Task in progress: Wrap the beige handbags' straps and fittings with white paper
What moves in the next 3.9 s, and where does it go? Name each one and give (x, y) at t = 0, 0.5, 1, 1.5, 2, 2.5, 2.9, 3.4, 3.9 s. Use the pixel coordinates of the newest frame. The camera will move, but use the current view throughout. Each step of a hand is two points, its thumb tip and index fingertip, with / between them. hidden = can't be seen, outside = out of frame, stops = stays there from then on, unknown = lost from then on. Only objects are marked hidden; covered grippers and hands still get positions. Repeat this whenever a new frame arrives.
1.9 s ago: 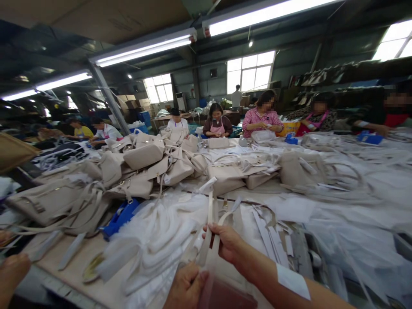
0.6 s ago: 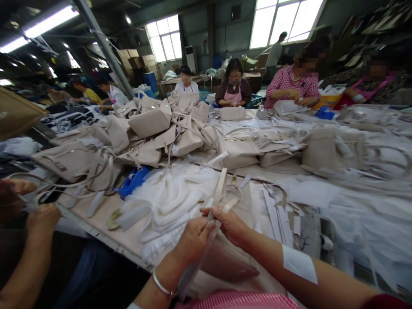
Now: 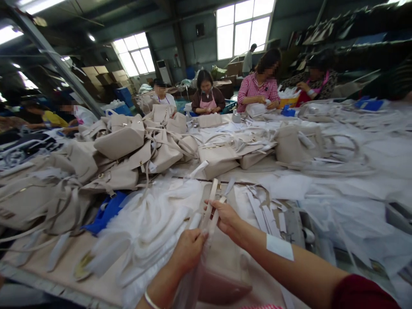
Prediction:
beige handbag: (223, 260) (222, 258) (224, 256) (220, 255) (223, 256) (221, 252) stops
long translucent strap sleeve: (192, 279) (190, 277) (195, 266) (194, 260) (197, 257) (200, 254) (196, 251) (198, 247) (198, 251)
left hand: (207, 228)/(207, 246) (210, 217)/(212, 231) (212, 212)/(213, 226) (212, 207)/(211, 219) (213, 208)/(213, 219) (205, 216)/(208, 201) (198, 214)/(201, 212) (200, 210)/(203, 210) (203, 210)/(206, 212)
right hand: (208, 202)/(207, 204) (210, 197)/(206, 200) (210, 199)/(207, 202) (210, 203)/(209, 206) (217, 212)/(218, 215) (214, 207)/(215, 207) (210, 207)/(213, 209) (211, 206)/(212, 205) (213, 212)/(209, 215)

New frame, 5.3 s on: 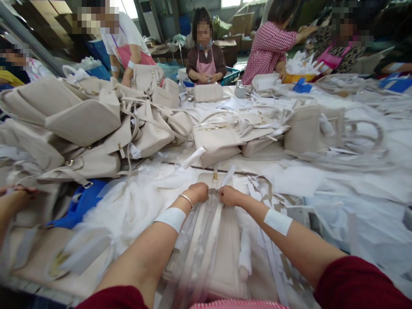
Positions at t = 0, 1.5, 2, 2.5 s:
beige handbag: (219, 253) (224, 248) (224, 281) (226, 303)
long translucent strap sleeve: (203, 249) (207, 244) (201, 278) outside
right hand: (223, 199)/(221, 201) (208, 213)/(206, 212) (211, 259)/(203, 265) (208, 277)/(206, 256)

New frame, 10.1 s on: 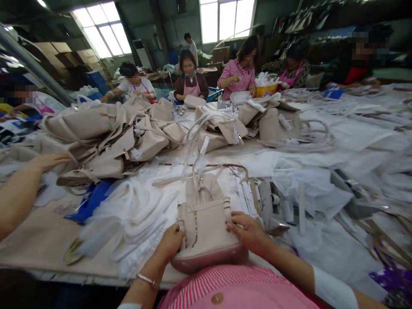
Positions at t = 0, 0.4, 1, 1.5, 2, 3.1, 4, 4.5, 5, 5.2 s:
beige handbag: (207, 233) (209, 233) (209, 235) (206, 212) (205, 196) (200, 233) (214, 221) (209, 225) (204, 230) (201, 232)
white wrapping paper piece: hidden hidden hidden hidden hidden (220, 197) (227, 193) (221, 193) (219, 200) (226, 204)
left hand: (189, 226)/(186, 233) (187, 239)/(185, 245) (222, 200)/(223, 203) (229, 203)/(229, 204) (220, 191)/(223, 194) (219, 205)/(216, 190) (224, 201)/(226, 197) unknown

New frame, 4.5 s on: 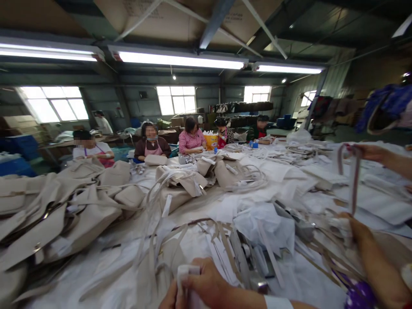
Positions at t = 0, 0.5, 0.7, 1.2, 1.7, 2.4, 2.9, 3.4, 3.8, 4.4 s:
white wrapping paper piece: (187, 275) (186, 287) (194, 291) (201, 293) (203, 280) (203, 294) (204, 291) (205, 285) (205, 288) (212, 297)
right hand: (184, 282)/(192, 285) (186, 292)/(194, 294) (192, 284)/(201, 289) (198, 277)/(200, 285) (202, 273)/(209, 277) (204, 294)/(205, 298) (217, 277)/(217, 286) (263, 274)/(263, 279) (271, 296)/(274, 308) (222, 297)/outside

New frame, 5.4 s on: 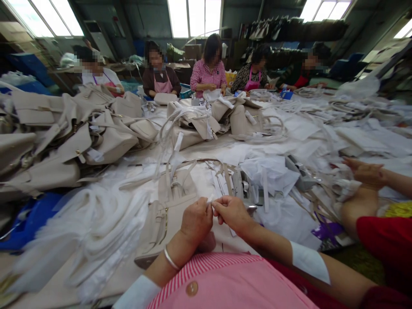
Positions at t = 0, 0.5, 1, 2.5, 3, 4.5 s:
white wrapping paper piece: (210, 202) (205, 204) (204, 201) (213, 202) (215, 201) (219, 203)
left hand: (208, 205)/(208, 209) (206, 203)/(210, 209) (202, 200)/(204, 191) (210, 212)/(212, 221) (208, 211)/(209, 221) (209, 219)/(212, 205)
right hand: (212, 203)/(213, 210) (207, 200)/(214, 208) (208, 196)/(207, 205) (208, 208)/(209, 212) (251, 200)/(249, 202) (212, 211)/(215, 222)

